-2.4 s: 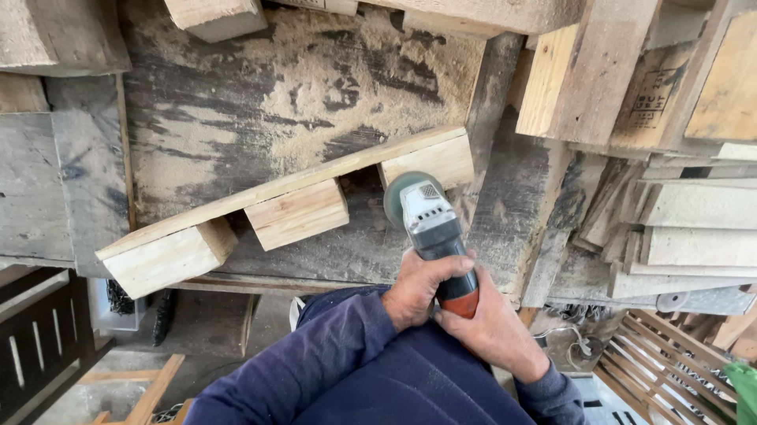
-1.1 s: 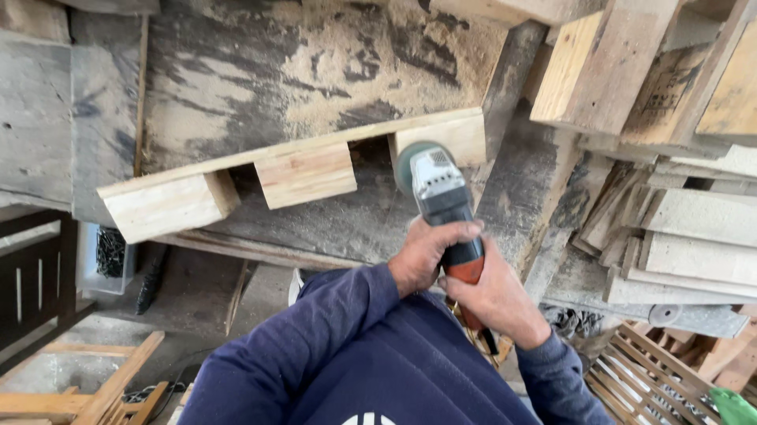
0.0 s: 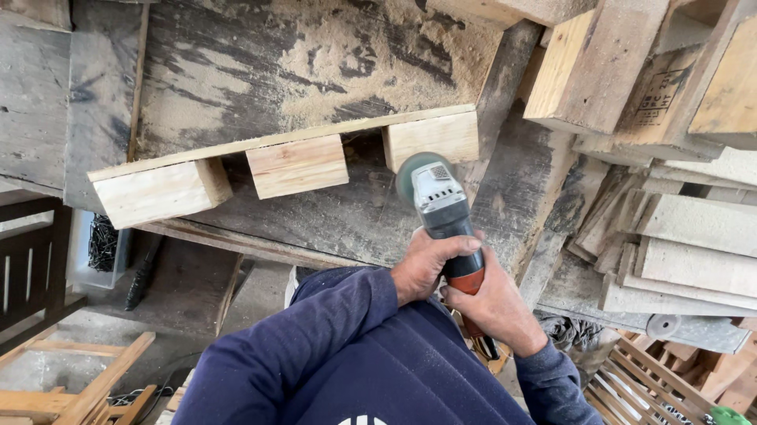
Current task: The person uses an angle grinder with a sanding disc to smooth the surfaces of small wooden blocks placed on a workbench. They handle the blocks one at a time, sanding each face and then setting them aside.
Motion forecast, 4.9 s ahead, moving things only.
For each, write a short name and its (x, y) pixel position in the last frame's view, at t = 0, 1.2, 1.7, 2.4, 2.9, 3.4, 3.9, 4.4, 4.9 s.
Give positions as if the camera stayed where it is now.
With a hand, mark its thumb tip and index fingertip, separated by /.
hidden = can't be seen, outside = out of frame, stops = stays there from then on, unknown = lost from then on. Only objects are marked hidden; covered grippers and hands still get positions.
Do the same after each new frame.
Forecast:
grey and orange angle grinder: (450, 224) (458, 221) (487, 207) (463, 200) (492, 192) (424, 181) (459, 184) (490, 185) (421, 167)
left hand: (470, 243)/(470, 229) (479, 243)/(475, 225) (510, 229)/(508, 213) (483, 218)/(485, 202) (512, 213)/(515, 205) (445, 194)/(446, 180) (479, 196)/(480, 181) (510, 201)/(512, 196) (443, 178)/(441, 168)
right hand: (448, 292)/(475, 245) (456, 286)/(486, 235) (472, 272)/(496, 244) (454, 259)/(484, 232) (470, 245)/(499, 224) (424, 244)/(449, 204) (450, 240)/(481, 209) (473, 242)/(501, 219) (426, 233)/(449, 190)

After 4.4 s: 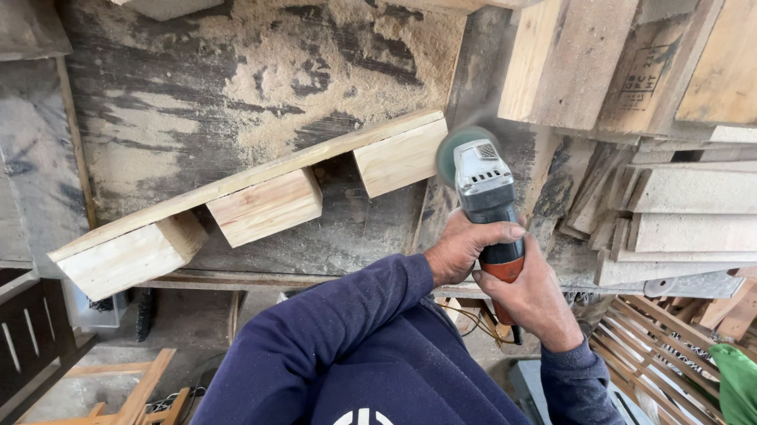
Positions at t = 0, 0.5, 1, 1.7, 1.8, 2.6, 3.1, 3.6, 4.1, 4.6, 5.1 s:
grey and orange angle grinder: (491, 208) (414, 207) (461, 198) (490, 207) (490, 209) (466, 201) (448, 223) (442, 261) (483, 252) (463, 246) (441, 267)
left hand: (516, 229)/(516, 217) (439, 224)/(436, 203) (487, 220)/(486, 198) (517, 229)/(511, 218) (517, 233)/(511, 223) (494, 213)/(489, 202) (473, 234)/(470, 222) (466, 275)/(466, 262) (512, 265)/(503, 246) (486, 264)/(479, 248) (463, 286)/(456, 266)
right hand: (479, 275)/(507, 240) (428, 281)/(448, 222) (448, 264)/(481, 220) (476, 276)/(499, 246) (475, 281)/(500, 246) (454, 271)/(481, 232) (443, 295)/(467, 249) (442, 328)/(464, 277) (471, 313)/(492, 275) (456, 317)/(474, 278) (437, 334)/(457, 289)

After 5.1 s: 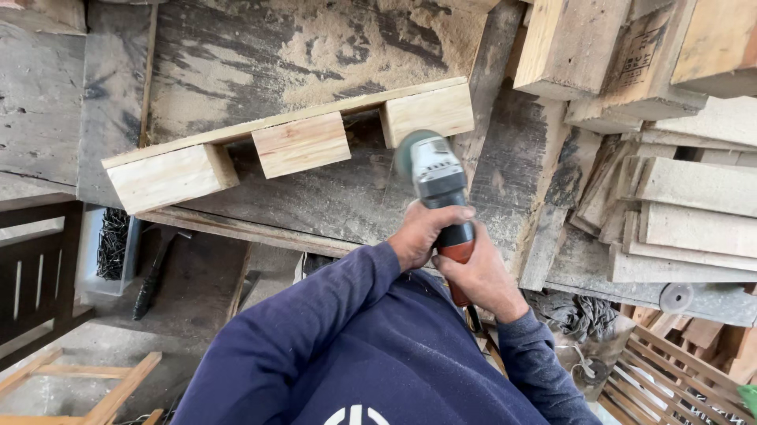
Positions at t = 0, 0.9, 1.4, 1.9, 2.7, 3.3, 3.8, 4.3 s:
grey and orange angle grinder: (446, 201) (501, 229) (478, 192) (435, 186) (446, 217) (432, 211) (436, 205) (453, 196)
wooden pallet slat with three blocks: (299, 139) (299, 139) (299, 139) (299, 139) (313, 125) (320, 90) (249, 93) (252, 127)
left hand: (466, 213)/(460, 204) (525, 278)/(498, 228) (428, 299)/(426, 246) (354, 274)/(363, 222) (269, 91)/(306, 129) (329, 142)/(305, 69) (275, 99)/(214, 44) (225, 109)/(200, 142)
right hand: (440, 262)/(461, 229) (501, 247)/(487, 239) (473, 209)/(450, 198) (424, 199)/(414, 187) (423, 231)/(411, 218) (411, 226)/(400, 214) (418, 219)/(413, 209) (434, 220)/(434, 202)

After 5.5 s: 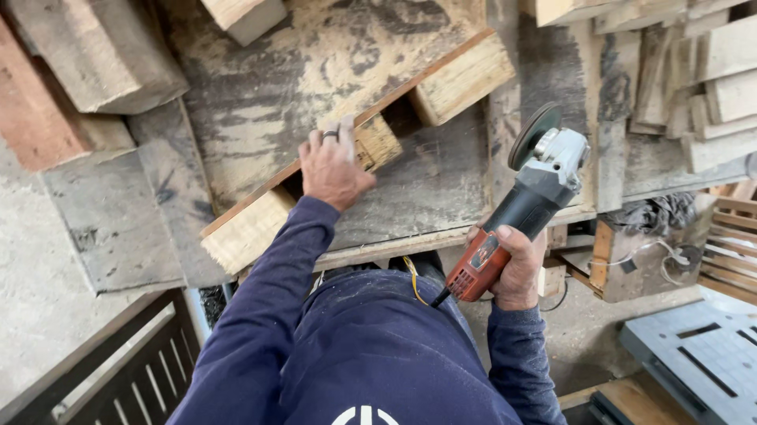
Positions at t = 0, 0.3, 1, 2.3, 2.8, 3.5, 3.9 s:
grey and orange angle grinder: (524, 207) (546, 219) (449, 241) (254, 287) (295, 287) (275, 324) (259, 322)
wooden pallet slat with three blocks: (355, 144) (349, 155) (337, 161) stops
left hand: (363, 173)/(343, 120) (369, 190)/(336, 131) (475, 268)/(467, 243) (315, 358)/(274, 356) (299, 349)/(289, 313) (283, 329)/(288, 312) (262, 323)/(269, 308)
right hand: (502, 230)/(490, 219) (524, 239)/(524, 220) (453, 279)/(449, 234) (247, 332)/(256, 296) (305, 342)/(307, 296) (297, 374)/(292, 303) (280, 370)/(274, 301)

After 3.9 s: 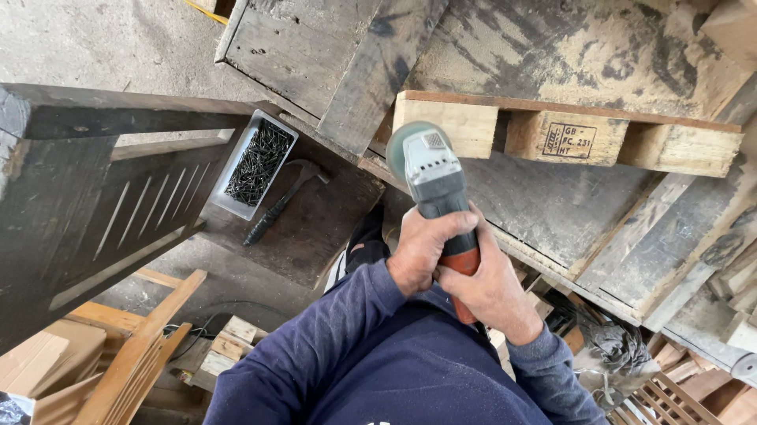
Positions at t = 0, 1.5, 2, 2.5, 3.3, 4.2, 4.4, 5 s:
grey and orange angle grinder: (445, 213) (448, 194) (468, 173) (534, 179) (520, 195) (534, 192) (533, 187) (531, 205)
left hand: (467, 217)/(466, 208) (475, 197)/(473, 192) (490, 187)/(488, 181) (560, 188)/(556, 184) (545, 206)/(540, 196) (561, 202)/(553, 196) (562, 201)/(555, 195) (563, 214)/(553, 205)
right hand: (442, 271)/(464, 205) (443, 249)/(460, 199) (459, 238)/(492, 169) (521, 238)/(545, 190) (521, 258)/(544, 188) (529, 252)/(550, 199) (528, 252)/(546, 209) (526, 262)/(540, 220)

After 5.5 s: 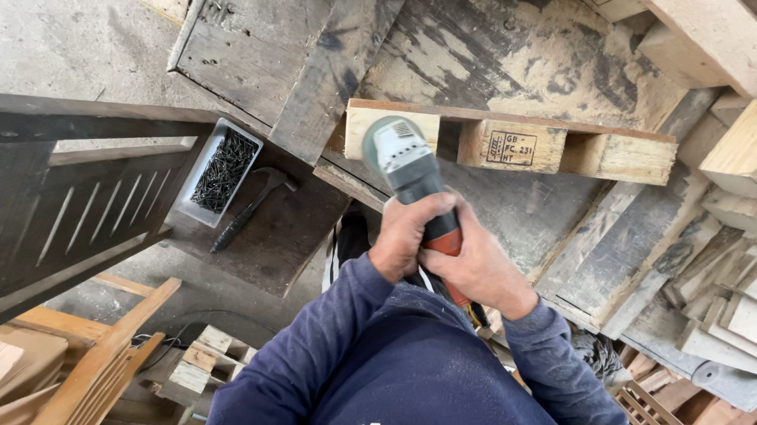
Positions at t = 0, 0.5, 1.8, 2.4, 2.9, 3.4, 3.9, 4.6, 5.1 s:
grey and orange angle grinder: (422, 192) (408, 225) (457, 233) (412, 214) (431, 220) (463, 224) (411, 231) (422, 224) (455, 203)
left hand: (445, 198)/(445, 192) (429, 232)/(428, 223) (482, 245)/(477, 235) (434, 226)/(433, 217) (453, 230)/(452, 220) (486, 239)/(482, 230) (433, 235)/(432, 226) (448, 230)/(447, 221) (477, 224)/(475, 218)
right hand: (425, 255)/(442, 193) (411, 285)/(426, 215) (455, 288)/(474, 232) (417, 278)/(436, 204) (426, 277)/(458, 211) (455, 282)/(483, 221) (414, 284)/(434, 217) (419, 278)/(443, 235) (441, 269)/(462, 237)

